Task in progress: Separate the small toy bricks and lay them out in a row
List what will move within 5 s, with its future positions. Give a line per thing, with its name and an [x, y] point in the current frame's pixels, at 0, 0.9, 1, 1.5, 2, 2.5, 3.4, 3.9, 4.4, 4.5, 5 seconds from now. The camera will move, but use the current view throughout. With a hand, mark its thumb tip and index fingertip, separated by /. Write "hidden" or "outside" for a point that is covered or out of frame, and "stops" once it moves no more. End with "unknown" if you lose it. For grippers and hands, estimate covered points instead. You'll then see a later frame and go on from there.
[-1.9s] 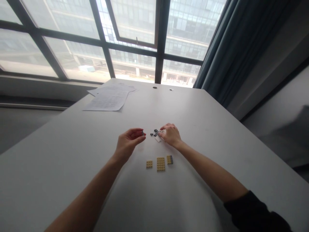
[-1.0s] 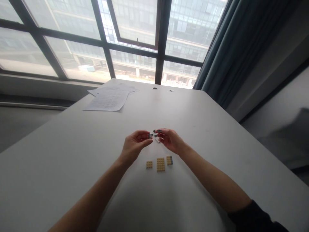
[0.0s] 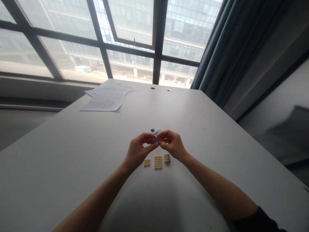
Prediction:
small gray brick: [155, 140] [156, 141] [156, 141] [157, 143] [160, 145] [164, 148] [172, 149] [174, 153] [174, 154] [174, 153] [167, 150]
small gray brick: [157, 140] [158, 141] [158, 141] [158, 143] [162, 145] [166, 148] [174, 149] [175, 154] [175, 154] [175, 154] [169, 150]
left hand: [159, 144]/[155, 139] [159, 144]/[156, 140] [159, 145]/[157, 140] [159, 145]/[158, 141] [161, 147]/[161, 142] [165, 149]/[165, 145] [171, 152]/[171, 149] [174, 156]/[174, 152] [143, 143]/[141, 142] [139, 145]/[137, 144] [137, 147]/[136, 146]
right hand: [158, 143]/[158, 138] [159, 144]/[158, 138] [159, 144]/[158, 139] [160, 143]/[160, 139] [167, 147]/[164, 142] [166, 146]/[166, 146] [185, 150]/[183, 148] [184, 153]/[182, 149] [175, 155]/[172, 150] [174, 155]/[171, 152] [168, 151]/[165, 148]

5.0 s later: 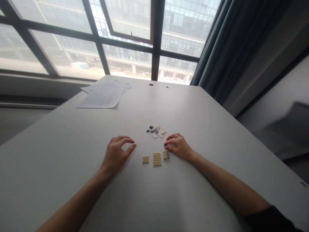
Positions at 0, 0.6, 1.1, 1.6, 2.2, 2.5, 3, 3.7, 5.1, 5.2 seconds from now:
white rectangular tile: [154, 135] [154, 135] [154, 135] [152, 137] [138, 129] [138, 129] [156, 150] [167, 170] stops
white rectangular tile: [160, 135] [160, 135] [160, 135] [161, 136] [159, 133] [166, 125] [172, 150] [171, 170] stops
left hand: [135, 144]/[134, 143] [136, 143]/[135, 142] [157, 137]/[152, 134] [152, 140]/[152, 136] [135, 130]/[142, 130] [134, 129]/[143, 129] [157, 154]/[156, 147] [167, 176]/[168, 167] [167, 189]/[170, 176] [167, 188]/[170, 175]
right hand: [166, 147]/[164, 145] [170, 137]/[168, 135] [167, 138]/[162, 133] [162, 140]/[159, 135] [159, 134]/[159, 132] [171, 122]/[160, 127] [174, 152]/[171, 148] [171, 176]/[171, 166] [176, 183]/[172, 174] [176, 183]/[172, 174]

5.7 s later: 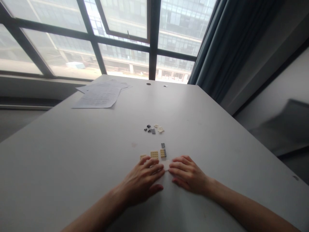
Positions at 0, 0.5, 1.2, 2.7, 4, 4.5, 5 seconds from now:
white square studded plate: [161, 130] [161, 130] [161, 130] [176, 135] [171, 151] stops
left hand: [165, 187]/[168, 173] [164, 188]/[167, 172] [144, 147]/[144, 140] [139, 143]/[139, 140] [140, 145]/[141, 141] stops
right hand: [173, 181]/[169, 173] [173, 182]/[169, 172] [178, 164]/[174, 157] [180, 131]/[178, 134] [171, 155]/[168, 147] [166, 131]/[164, 127] [157, 133]/[157, 128]

